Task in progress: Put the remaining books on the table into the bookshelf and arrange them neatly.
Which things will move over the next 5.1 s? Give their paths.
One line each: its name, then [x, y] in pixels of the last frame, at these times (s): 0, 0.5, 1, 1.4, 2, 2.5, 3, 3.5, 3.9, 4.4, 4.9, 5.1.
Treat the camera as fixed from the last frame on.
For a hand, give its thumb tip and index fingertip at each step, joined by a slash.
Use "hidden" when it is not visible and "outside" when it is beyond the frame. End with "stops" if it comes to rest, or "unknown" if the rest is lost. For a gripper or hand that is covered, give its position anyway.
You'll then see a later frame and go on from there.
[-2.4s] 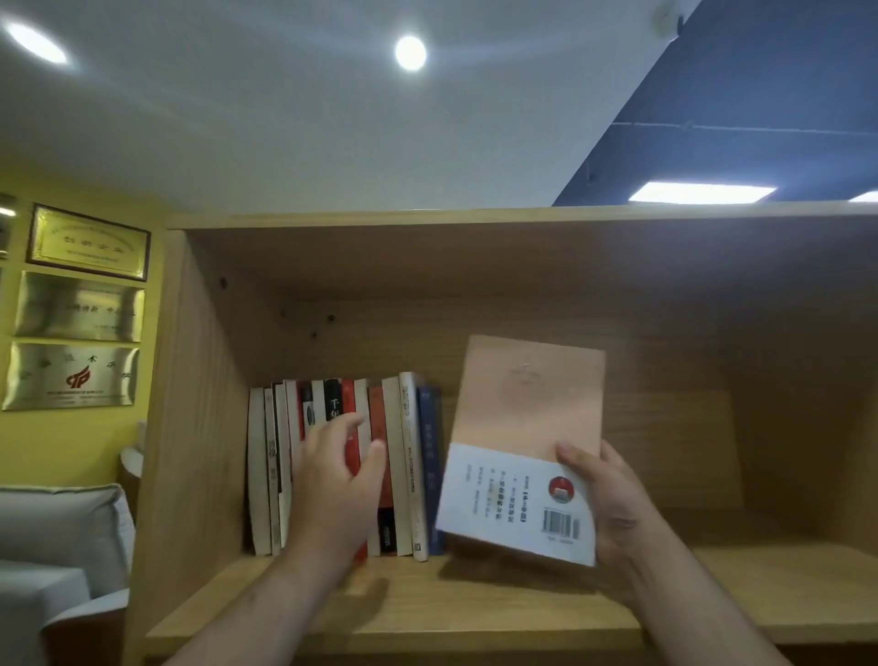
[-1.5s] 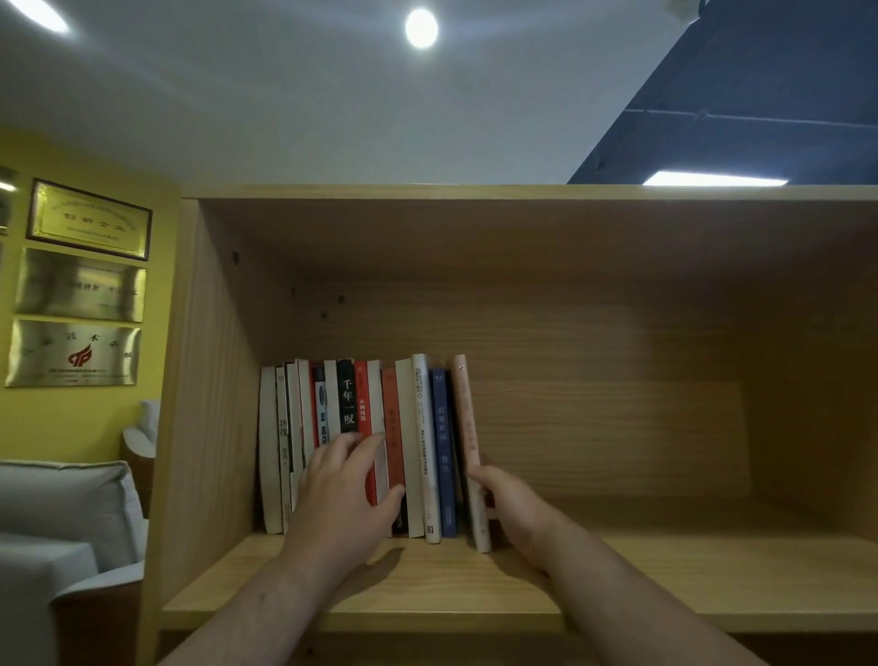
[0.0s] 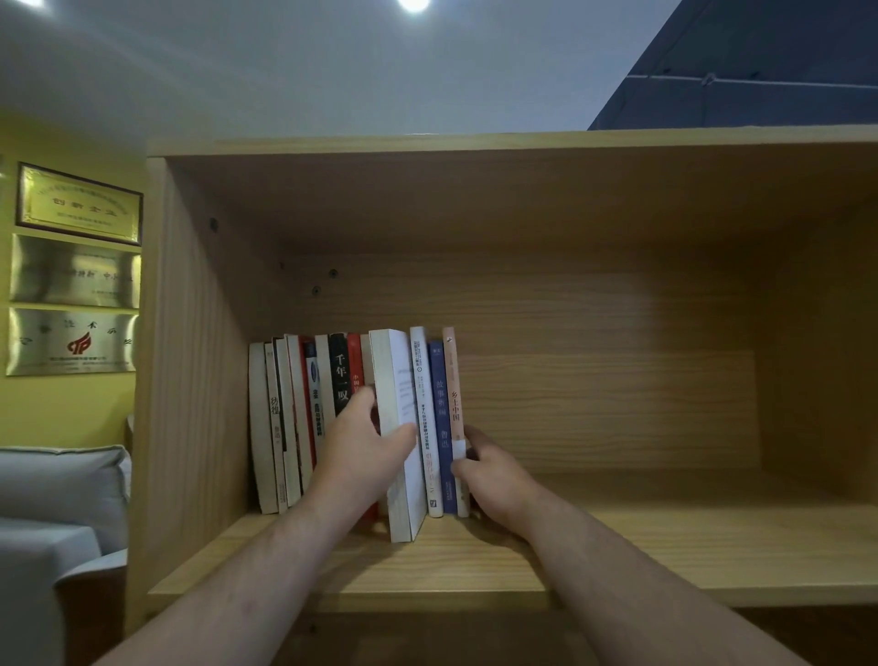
peach book with white band: [456, 422] [455, 421] [436, 421] stops
plain white book: [398, 433] [363, 452] [531, 388] [499, 403] [463, 426] [454, 424] stops
white leaf-patterned book with tan band: [366, 360] [366, 360] [366, 360] [366, 360] [366, 360] [361, 433] [365, 434] [338, 447] [411, 453] [556, 404] [459, 425] [458, 427]
left hand: [414, 420]/[406, 389] [305, 414]/[319, 397] [412, 433]/[397, 396] [411, 441]/[398, 403] [383, 442]/[362, 397] [388, 375]/[362, 324] [372, 342]/[370, 306] [333, 412]/[336, 395] [356, 403]/[376, 389] [348, 461]/[337, 431] [346, 460]/[326, 421] [346, 459]/[321, 412]
right hand: [453, 458]/[437, 429] [456, 421]/[455, 408] [553, 411]/[550, 397] [499, 432]/[501, 403] [459, 436]/[453, 413] [435, 450]/[450, 406] [435, 448]/[454, 405] [442, 446]/[443, 416] [465, 425]/[450, 435] [552, 417]/[555, 390] [451, 444]/[441, 435] [454, 447]/[442, 437]

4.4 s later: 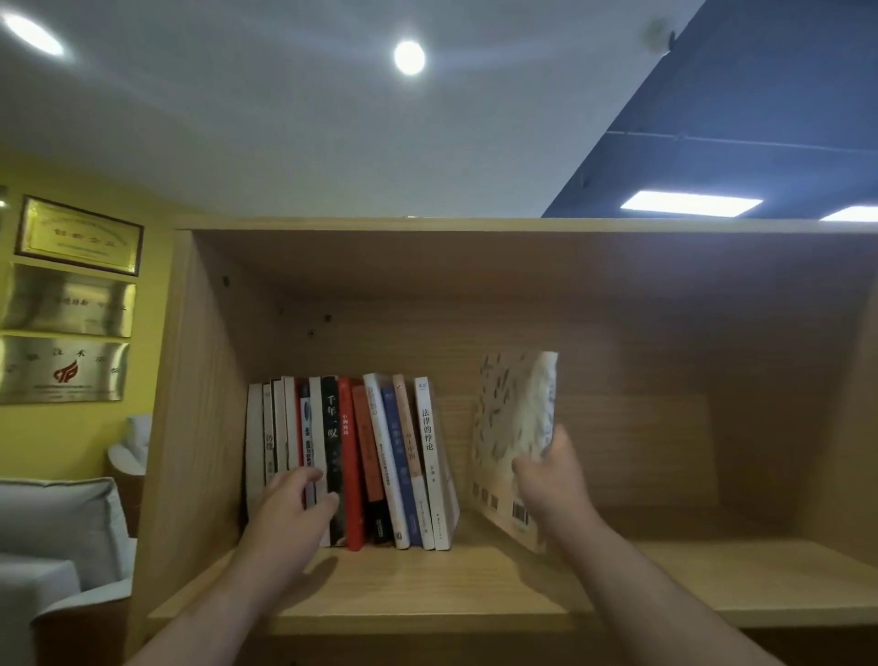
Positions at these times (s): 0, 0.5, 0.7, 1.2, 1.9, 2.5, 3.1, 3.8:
white leaf-patterned book with tan band: [514, 446] [423, 463] [421, 466] [425, 462] [433, 462] [426, 464] [418, 461] [407, 457]
gray and red cityscape book: [292, 426] [292, 426] [292, 426] [292, 426] [288, 448] [273, 475] [467, 464] [454, 445]
left hand: [335, 495]/[326, 467] [333, 494]/[317, 457] [333, 493]/[312, 449] [345, 444]/[336, 414] [354, 450]/[328, 413] [250, 441]/[264, 417] [412, 451]/[404, 415] [394, 491]/[353, 415]
right hand: [519, 457]/[522, 432] [430, 481]/[421, 472] [432, 483]/[423, 473] [427, 479]/[430, 453] [430, 477]/[432, 453] [428, 480]/[423, 473] [502, 476]/[502, 473] [458, 473]/[448, 463]

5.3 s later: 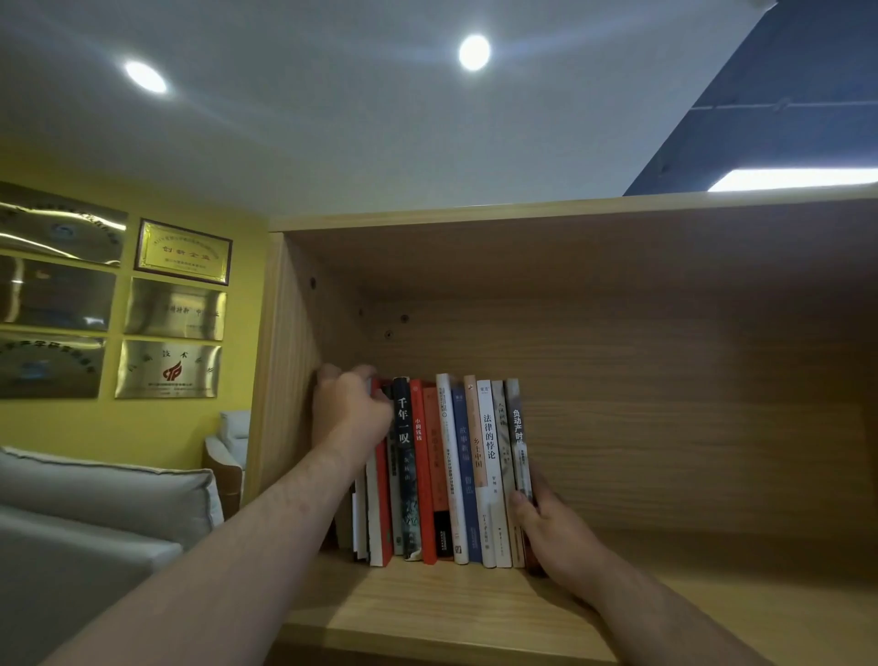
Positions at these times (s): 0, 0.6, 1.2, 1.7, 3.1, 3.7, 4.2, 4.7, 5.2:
gray and red cityscape book: [521, 472] [528, 480] [500, 485] stops
pair of books, red and white-blue: [376, 474] [357, 484] [432, 476] [591, 473] [530, 475] [532, 475] [518, 472] [505, 473] [500, 474]
brown twig-patterned book: [344, 522] [344, 522] [344, 522] [344, 522] [344, 522] [371, 457] [345, 461] [362, 438] [551, 532]
left hand: [380, 388]/[366, 362] [372, 459]/[356, 424] [383, 444]/[387, 435] [484, 474]/[448, 428] [448, 523]/[381, 419] [382, 466]/[363, 453] [350, 463]/[346, 433] [341, 439]/[338, 402] [438, 487]/[446, 450]
right hand: [510, 486]/[511, 449] [518, 493]/[508, 471] [547, 460]/[522, 485] [612, 472]/[606, 463] [518, 512]/[532, 477] [525, 509]/[533, 476] [504, 500]/[504, 472] [495, 500]/[494, 481] [544, 436]/[515, 473]

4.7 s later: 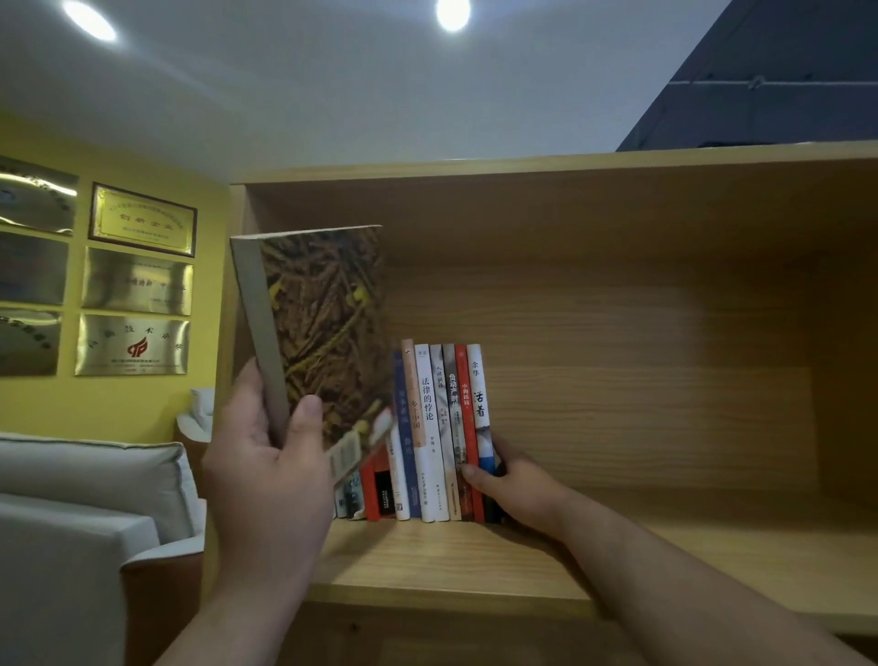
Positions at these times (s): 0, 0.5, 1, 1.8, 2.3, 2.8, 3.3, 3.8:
brown twig-patterned book: [316, 357] [495, 445] [622, 412] [493, 441] [489, 437] [470, 438] [472, 430] [478, 434]
left hand: [310, 396]/[306, 358] [411, 448]/[419, 411] [377, 455]/[356, 429] [333, 451]/[342, 422] [399, 458]/[338, 388] [404, 484]/[371, 381] [410, 496]/[388, 381] [411, 495]/[389, 384]
right hand: [468, 460]/[468, 443] [516, 397]/[488, 434] [617, 419]/[618, 407] [477, 446]/[466, 458] [468, 436]/[466, 453] [479, 434]/[469, 445] [459, 445]/[480, 388] [448, 469]/[464, 402]

